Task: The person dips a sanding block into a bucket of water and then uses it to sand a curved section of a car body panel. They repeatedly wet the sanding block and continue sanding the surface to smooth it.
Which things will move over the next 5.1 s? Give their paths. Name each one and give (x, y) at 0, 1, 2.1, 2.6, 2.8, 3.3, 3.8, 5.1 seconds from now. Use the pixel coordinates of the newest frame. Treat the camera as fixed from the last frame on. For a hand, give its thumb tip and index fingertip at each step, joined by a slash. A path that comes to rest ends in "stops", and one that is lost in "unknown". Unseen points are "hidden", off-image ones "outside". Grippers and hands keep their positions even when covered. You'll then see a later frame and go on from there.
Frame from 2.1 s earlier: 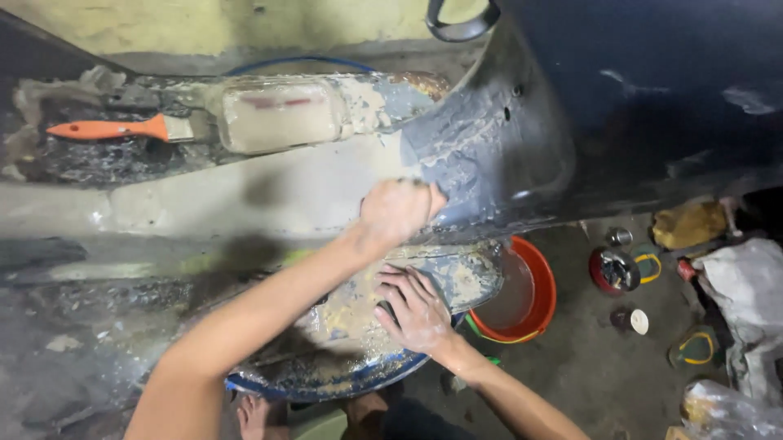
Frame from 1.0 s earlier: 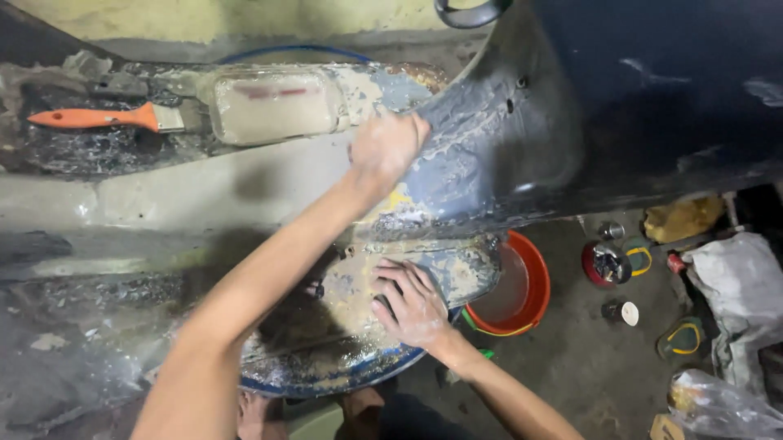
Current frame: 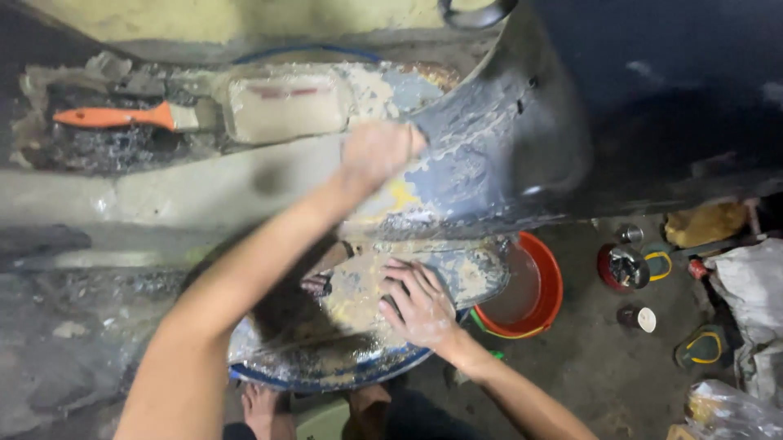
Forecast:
dark red folded sandpaper: hidden hidden (331, 128) (364, 192) (356, 188) (339, 178) hidden (317, 165)
left hand: (408, 141)/(400, 153) (408, 156)/(400, 176) (392, 117)/(392, 130) (437, 168)/(423, 190) (415, 124)/(412, 129) (405, 165)/(391, 180) (314, 195)/(307, 202) (388, 201)/(370, 177)
right hand: (376, 307)/(382, 293) (377, 304)/(380, 290) (378, 300)/(381, 290) (375, 302)/(379, 289) (375, 304)/(382, 292) (378, 303)/(382, 290) (374, 301)/(377, 289) (382, 209)/(370, 175)

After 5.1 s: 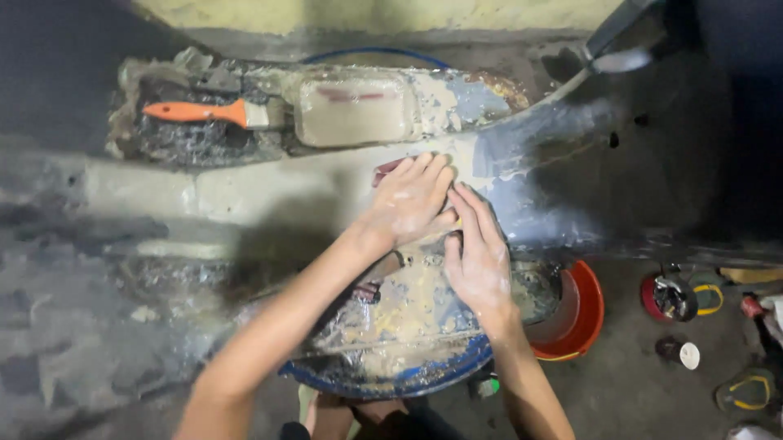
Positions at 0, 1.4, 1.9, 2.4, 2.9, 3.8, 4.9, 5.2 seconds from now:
dark red folded sandpaper: (389, 170) hidden hidden hidden hidden (364, 128) (359, 116) (361, 115)
left hand: (457, 213)/(441, 187) (420, 149)/(430, 142) (423, 149)/(429, 148) (421, 152)/(426, 143) (293, 176)/(308, 151) (347, 127)/(350, 127) (350, 128)/(347, 120) (347, 126)/(351, 118)
right hand: (458, 225)/(451, 190) (443, 157)/(435, 135) (455, 156)/(442, 139) (451, 160)/(434, 142) (326, 172)/(299, 158) (374, 129)/(373, 128) (366, 130)/(357, 117) (359, 133)/(358, 119)

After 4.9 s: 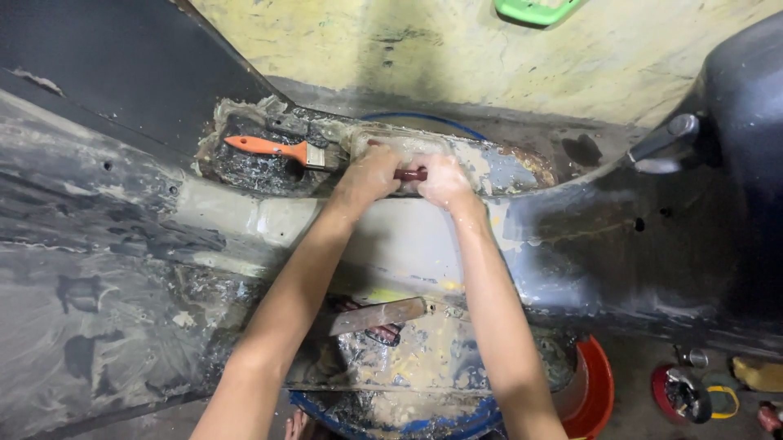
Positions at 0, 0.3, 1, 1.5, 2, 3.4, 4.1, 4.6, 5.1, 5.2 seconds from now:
left hand: (400, 182)/(398, 175) (396, 181)/(400, 174) (398, 175)/(401, 170) (402, 174)/(401, 172) (401, 175)/(401, 175) (396, 168)/(403, 169) (395, 168)/(405, 159) (388, 174)/(394, 168) (390, 176)/(396, 167) (390, 172)/(397, 159)
right hand: (414, 187)/(408, 174) (408, 188)/(408, 176) (401, 170)/(401, 157) (410, 170)/(409, 165) (408, 184)/(407, 167) (404, 176)/(408, 166) (413, 172)/(412, 164) (411, 184)/(414, 168) (417, 183)/(413, 171) (419, 183)/(415, 170)

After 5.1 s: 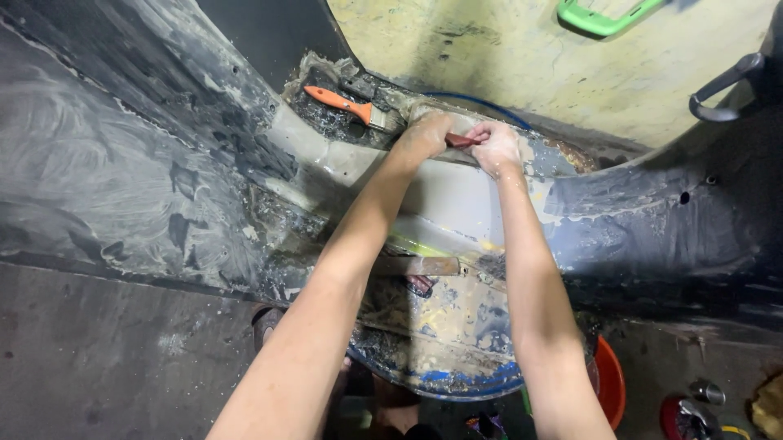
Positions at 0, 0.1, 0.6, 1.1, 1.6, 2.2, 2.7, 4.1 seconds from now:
left hand: (440, 144)/(447, 138) (441, 140)/(450, 130) (440, 148)/(455, 132) (445, 146)/(458, 136) (447, 142)/(464, 132) (452, 136)/(452, 134) (444, 144)/(452, 141) (451, 135)/(455, 135)

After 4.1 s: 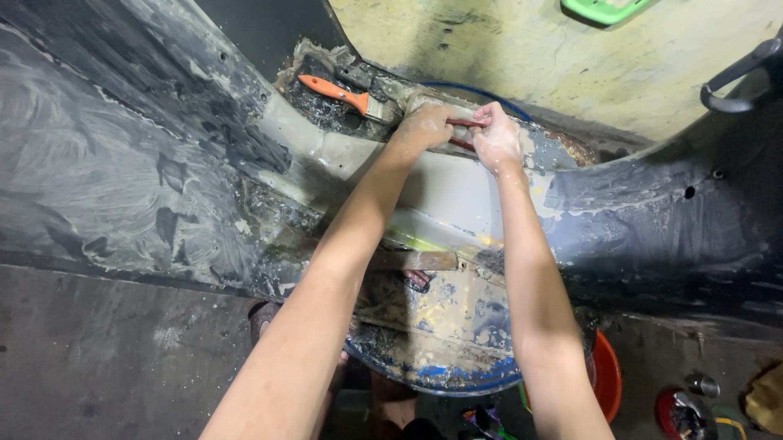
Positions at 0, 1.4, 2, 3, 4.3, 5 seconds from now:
dark red folded sandpaper: (464, 130) (554, 202) (641, 226) (613, 267) (546, 232) (544, 237)
left hand: (452, 126)/(456, 126) (525, 179)/(520, 168) (518, 195)/(503, 171) (520, 196)/(510, 171) stops
right hand: (474, 130)/(474, 121) (549, 229)/(552, 220) (611, 262)/(634, 237) (606, 301)/(623, 261) (528, 255)/(541, 220) (521, 263)/(532, 227)

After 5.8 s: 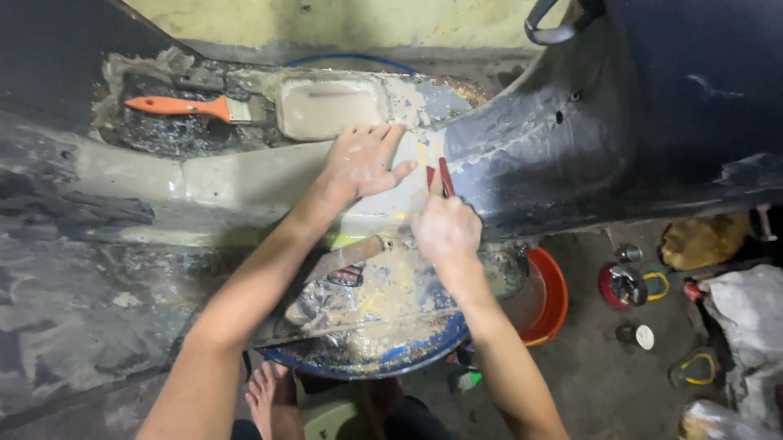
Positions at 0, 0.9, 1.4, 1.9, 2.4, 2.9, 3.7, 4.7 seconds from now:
dark red folded sandpaper: (439, 178) (464, 219) (496, 205) (537, 193) (488, 203) (496, 182) (560, 138) (455, 171)
left hand: (411, 159)/(404, 126) (410, 159)/(415, 126) (412, 159)/(419, 126) (414, 158)/(419, 124) (413, 156)/(418, 123) (411, 157)/(415, 124) (410, 156)/(416, 123) (450, 190)/(452, 180)
right hand: (423, 209)/(431, 188) (461, 252)/(461, 199) (495, 237)/(497, 196) (504, 232)/(499, 230) (505, 227)/(499, 194) (508, 214)/(509, 176) (521, 188)/(530, 142) (430, 247)/(452, 200)

